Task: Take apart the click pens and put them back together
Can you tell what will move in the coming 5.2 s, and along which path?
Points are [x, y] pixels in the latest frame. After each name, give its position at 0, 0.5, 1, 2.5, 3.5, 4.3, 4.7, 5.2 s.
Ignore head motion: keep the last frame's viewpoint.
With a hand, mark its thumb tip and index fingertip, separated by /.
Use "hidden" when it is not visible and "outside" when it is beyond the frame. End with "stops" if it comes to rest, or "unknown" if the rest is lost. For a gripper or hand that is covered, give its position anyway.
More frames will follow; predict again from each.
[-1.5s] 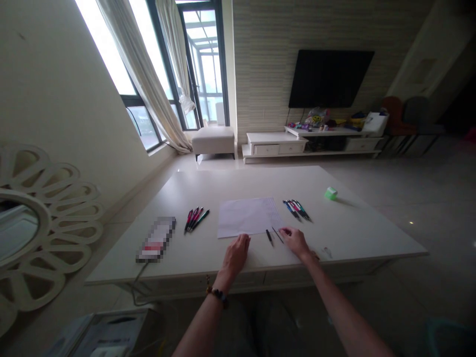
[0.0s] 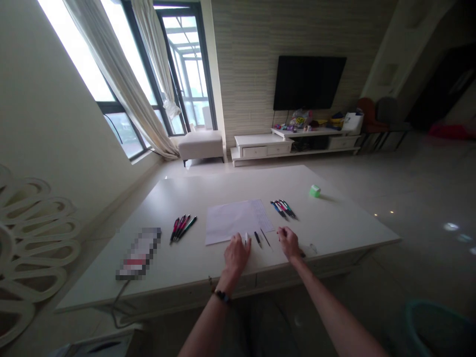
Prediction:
white pen barrel: [247, 239] [240, 243] [242, 243] [235, 247] [243, 244] stops
black pen grip section: [258, 239] [258, 239] [258, 239] [258, 239] [258, 239] [257, 237] [258, 225] [253, 225]
thin ink refill: [266, 237] [265, 235] [248, 223] [238, 237] [247, 238] stops
right hand: [279, 227]/[277, 234] [270, 243]/[270, 244] [245, 231]/[244, 234] [261, 239]/[260, 239] [252, 226]/[252, 228] [260, 238]/[258, 235] [257, 225]/[255, 223] [252, 227]/[251, 224]

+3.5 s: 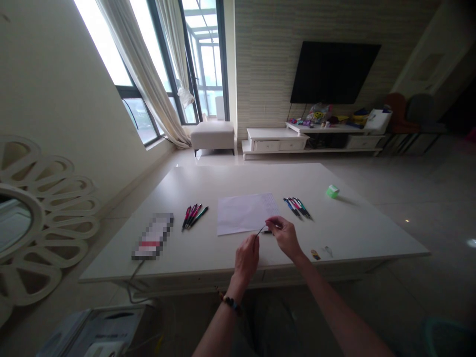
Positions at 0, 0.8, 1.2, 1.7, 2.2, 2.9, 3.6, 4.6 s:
black pen grip section: [268, 232] [269, 232] [272, 220] [267, 220] [263, 233] [262, 238] stops
right hand: [267, 221]/[266, 223] [272, 233]/[270, 230] [272, 221]/[269, 218] [267, 222]/[266, 219] [260, 235]/[262, 237] [265, 232]/[270, 243] [267, 231]/[274, 244] [267, 236]/[272, 246]

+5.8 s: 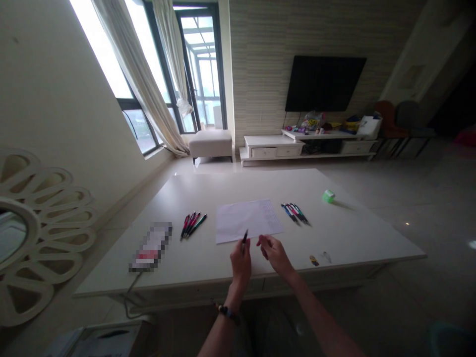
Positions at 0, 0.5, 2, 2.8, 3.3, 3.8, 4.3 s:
white pen barrel: [242, 247] [284, 236] [286, 217] [285, 225] [283, 218] [306, 204] [299, 208]
black pen grip section: [245, 236] [271, 244] [274, 224] [274, 233] [285, 234] [296, 225] [305, 219]
left hand: [248, 241]/[250, 244] [271, 251]/[276, 249] [237, 254]/[242, 246] stops
right hand: [260, 240]/[258, 249] [290, 230]/[285, 231] [273, 218]/[271, 223] [273, 231]/[272, 237] [282, 226]/[283, 217] [307, 210]/[309, 202] [310, 218]/[308, 217]

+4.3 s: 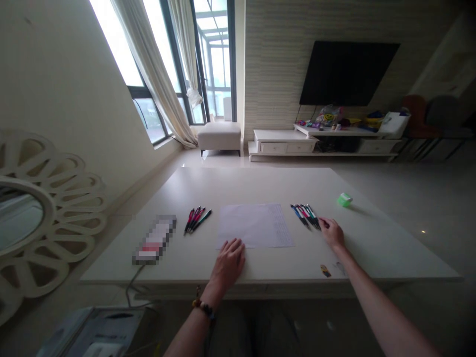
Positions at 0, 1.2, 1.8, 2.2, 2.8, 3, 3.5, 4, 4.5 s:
green pen barrel: [207, 215] [229, 220] [252, 241] [254, 243] stops
dark pen grip section: [196, 227] [246, 230] [263, 241] [262, 242] [261, 243] [263, 244] stops
left hand: [242, 255]/[248, 245] [242, 225]/[243, 230] [254, 242]/[252, 231] [257, 249]/[260, 246] stops
right hand: [322, 220]/[320, 219] [288, 243]/[284, 256] [269, 238]/[269, 253] [266, 233]/[265, 250] [265, 238]/[268, 248] [266, 238]/[267, 248] [267, 240]/[267, 247] [267, 242]/[268, 245] [267, 243]/[267, 242]

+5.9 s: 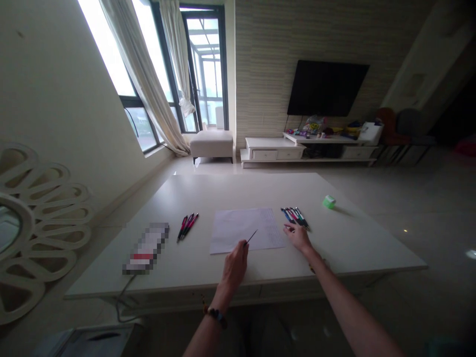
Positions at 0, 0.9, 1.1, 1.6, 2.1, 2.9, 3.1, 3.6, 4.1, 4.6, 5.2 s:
dark pen grip section: [290, 228] [274, 235] [283, 238] stops
thin ink refill: [251, 236] [254, 238] [254, 238] [255, 238] [257, 240] [289, 239] stops
left hand: [247, 247]/[248, 244] [249, 249]/[250, 253] [248, 248]/[249, 253] [249, 249]/[250, 253] [251, 252]/[254, 253] [250, 248]/[251, 247] [247, 241]/[247, 244] [243, 235]/[243, 237] [209, 248]/[206, 254] [249, 246]/[243, 248] [249, 244]/[247, 246]
right hand: [285, 228]/[284, 225] [271, 226]/[270, 230] [286, 234]/[287, 238] [294, 241]/[293, 244] [256, 246]/[252, 243] [296, 235]/[293, 235] [302, 233]/[298, 234] [301, 232]/[298, 235] [320, 234]/[312, 241] [312, 232]/[306, 239] [292, 242]/[295, 243]

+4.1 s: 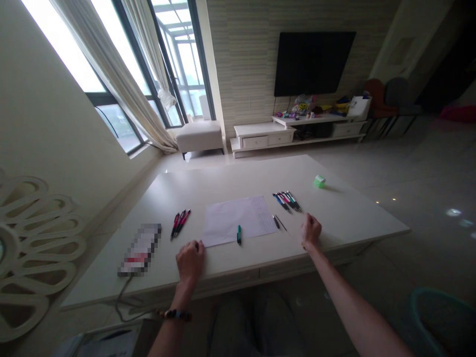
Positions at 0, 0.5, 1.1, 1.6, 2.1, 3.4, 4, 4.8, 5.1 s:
green pen barrel: [239, 235] [240, 231] [242, 229] [246, 227] [249, 229] [247, 230] [248, 230] stops
thin ink refill: [281, 223] [281, 223] [281, 222] [280, 211] [260, 217] [251, 225] [254, 226] stops
left hand: [202, 242]/[200, 249] [241, 235]/[236, 238] [242, 234]/[241, 235] [242, 232]/[243, 229] [246, 234]/[248, 233] [247, 235]/[249, 233] [248, 235]/[249, 238] stops
right hand: [309, 214]/[303, 222] [301, 213]/[297, 221] [284, 226]/[287, 226] [277, 220]/[281, 224] [255, 222]/[255, 225] [285, 227]/[282, 219] [277, 223]/[277, 222] [263, 220]/[264, 217] [264, 220]/[265, 216]

